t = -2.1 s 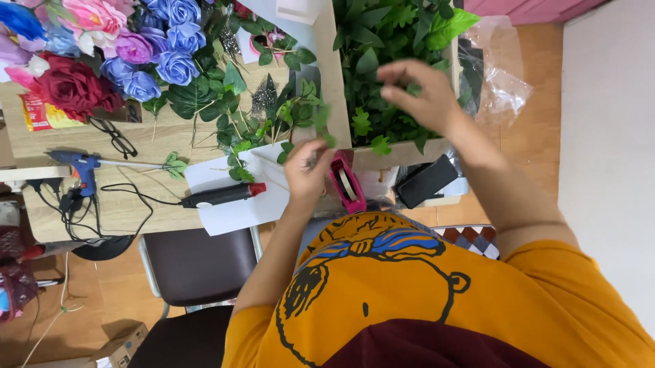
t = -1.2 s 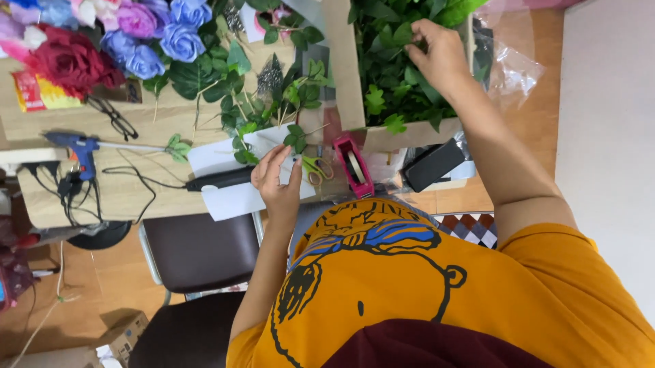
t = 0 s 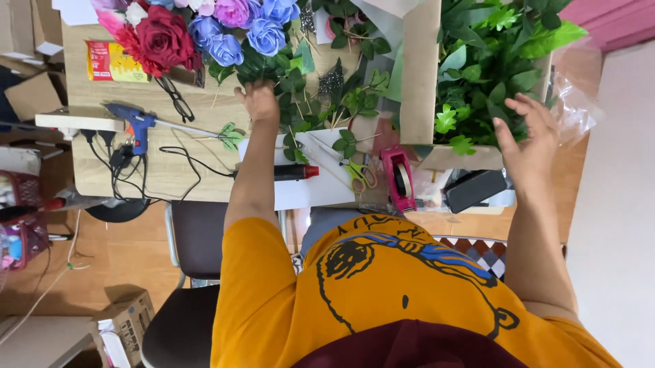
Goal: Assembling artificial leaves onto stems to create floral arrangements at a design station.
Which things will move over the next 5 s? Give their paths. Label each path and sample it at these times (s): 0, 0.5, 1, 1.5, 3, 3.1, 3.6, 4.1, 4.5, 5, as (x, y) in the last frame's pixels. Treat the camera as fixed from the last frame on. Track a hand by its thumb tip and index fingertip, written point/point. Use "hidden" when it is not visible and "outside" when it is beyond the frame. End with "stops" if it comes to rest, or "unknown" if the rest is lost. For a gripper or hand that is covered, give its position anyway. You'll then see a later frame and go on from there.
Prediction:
pale green ivy leaf: (304, 56) (304, 56) (304, 56) (304, 56) (344, 90) (362, 94) (428, 104) (522, 77) (483, 67) (449, 57)
bright green pointed leaf: hidden (374, 115) (530, 87) (512, 56) hidden hidden hidden hidden hidden hidden
left hand: (270, 110)/(274, 89) (353, 147)/(356, 140) (396, 157)/(396, 139) (375, 166)/(376, 152) (345, 115)/(344, 113) (358, 123)/(357, 122) (417, 135)/(418, 124) (437, 143)/(429, 119) (351, 154)/(353, 149) (255, 98)/(242, 88)
right hand: (499, 119)/(508, 101) (390, 129)/(393, 90) (540, 79)/(545, 77) (502, 55)/(505, 50) (585, 114)/(556, 105) (637, 91)/(603, 81) (522, 109)/(506, 93) (528, 77)/(533, 76) (474, 72)/(473, 63) (494, 91)/(509, 65)

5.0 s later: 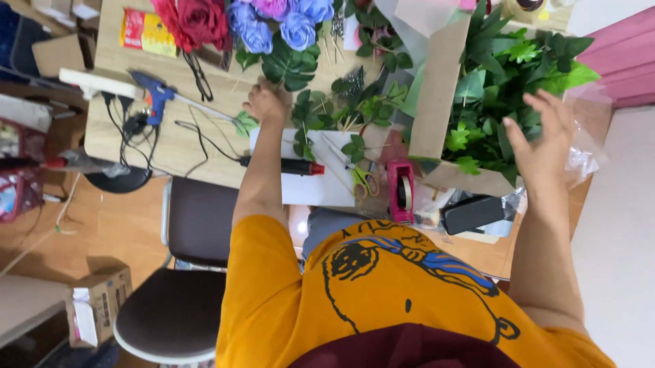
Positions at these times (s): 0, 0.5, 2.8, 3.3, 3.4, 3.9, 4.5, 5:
large monstera leaf: (290, 64) (290, 68) outside outside (527, 1) (521, 4) stops
clear dotted plastic wrapper: hidden hidden hidden hidden hidden hidden (344, 19) (362, 54)
three-leaf rose sprig: hidden hidden hidden hidden hidden hidden (329, 46) (361, 103)
left hand: (277, 93)/(266, 81) (279, 93)/(278, 94) (508, 68)/(494, 54) (469, 79)/(464, 76) (421, 89)/(418, 86) (337, 42)/(312, 40) (340, 74)/(338, 71) (349, 128)/(347, 125)
right hand: (507, 120)/(525, 97) (482, 145)/(491, 131) outside (525, 10)/outside (526, 13)/outside (523, 100)/(556, 70) (458, 125)/(467, 109) (378, 97)/(376, 92)

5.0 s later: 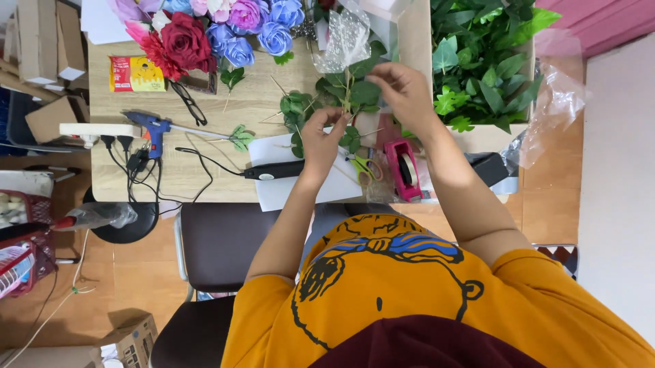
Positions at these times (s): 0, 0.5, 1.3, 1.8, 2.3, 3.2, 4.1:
clear dotted plastic wrapper: (344, 43) (330, 64) outside outside hidden hidden hidden
three-leaf rose sprig: (353, 87) (336, 99) (255, 114) (244, 137) (283, 49) hidden (527, 19)
small light green leaf on pick: hidden hidden hidden hidden hidden (408, 116) (436, 78)
left hand: (346, 115)/(344, 113) (338, 131)/(335, 129) (276, 140)/(277, 147) (270, 156)/(269, 161) (300, 92)/(297, 98) (412, 127)/(409, 126) (445, 96)/(442, 94)
right hand: (367, 76)/(365, 73) (337, 109)/(339, 98) outside outside outside unknown

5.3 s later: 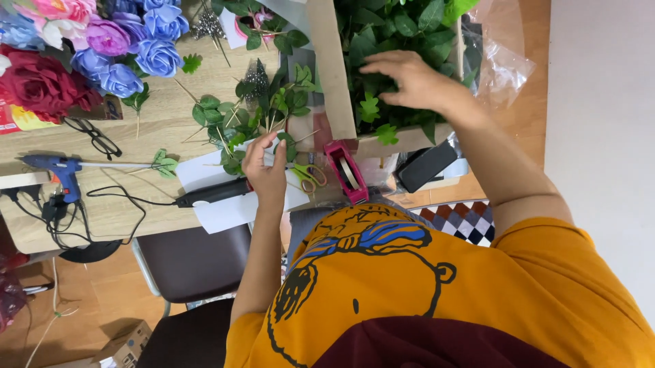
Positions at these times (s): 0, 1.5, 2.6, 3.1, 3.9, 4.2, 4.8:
green veined leaf cluster: (136, 98) (136, 98) (220, 90) (353, 127) (398, 52) hidden hidden
left hand: (280, 142)/(276, 134) (181, 116)/(182, 107) (230, 128)/(209, 118) (333, 155)/(317, 131) (268, 159)/(263, 149) (242, 156)/(231, 149) (217, 141)/(219, 142)
right hand: (379, 93)/(361, 69) (370, 103)/(371, 90) (268, 143)/(267, 128) (331, 148)/(339, 133) (395, 71)/(392, 60) (405, 74)/(396, 46) (404, 105)/(407, 96)

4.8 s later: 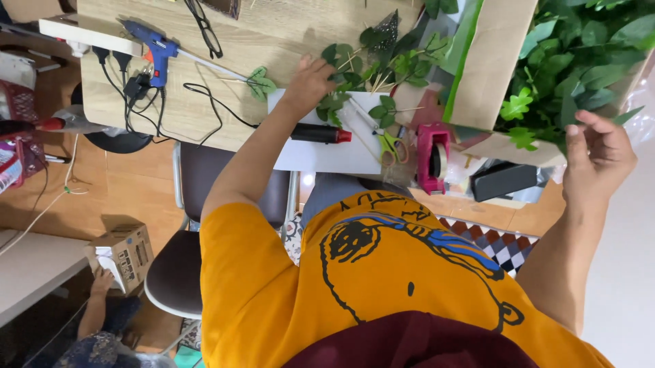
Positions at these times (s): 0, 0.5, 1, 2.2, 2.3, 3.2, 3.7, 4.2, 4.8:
dark green rose leaf sprig: (339, 57) (339, 57) (319, 63) (534, 105) (595, 109) hidden hidden hidden hidden
dark green three-leaf sprig: hidden hidden (320, 77) (439, 110) (447, 109) (541, 80) (550, 73) hidden hidden
small olive green leaf: hidden hidden hidden hidden hidden hidden hidden (339, 52) (337, 14)
left hand: (325, 85)/(328, 86) (303, 72)/(313, 69) (294, 71)/(299, 62) (460, 119)/(465, 109) (469, 115)/(477, 103) (542, 82)/(564, 78) (518, 82)/(530, 70) (349, 62)/(330, 49) (334, 48)/(337, 42)
right hand: (574, 123)/(584, 115) (553, 133)/(563, 126) (535, 142)/(544, 134) (533, 110)/(538, 107) (589, 111)/(592, 113) (575, 118)/(600, 81) (560, 85)/(562, 68) (594, 83)/(602, 68) (504, 101)/(504, 94)

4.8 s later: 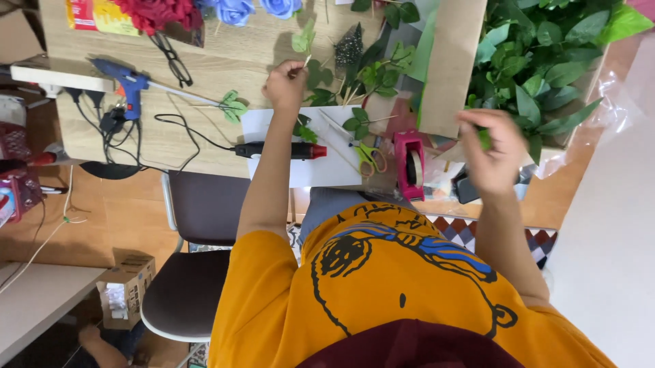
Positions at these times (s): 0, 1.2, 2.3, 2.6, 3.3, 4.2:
small olive green leaf: (303, 39) (640, 128) (614, 106) (646, 102) hidden hidden
lime green leaf sprig on pick: hidden (426, 198) (526, 113) (525, 117) (543, 114) (483, 55)
left hand: (304, 72)/(306, 66) (447, 182)/(456, 172) (497, 98)/(493, 91) (493, 105)/(490, 98) (506, 112)/(505, 106) (393, 141)/(392, 134)
right hand: (463, 122)/(461, 116) (617, 136)/(630, 141) (615, 112)/(611, 119) (638, 102)/(647, 111) (592, 120)/(614, 101) (484, 68)/(493, 59)

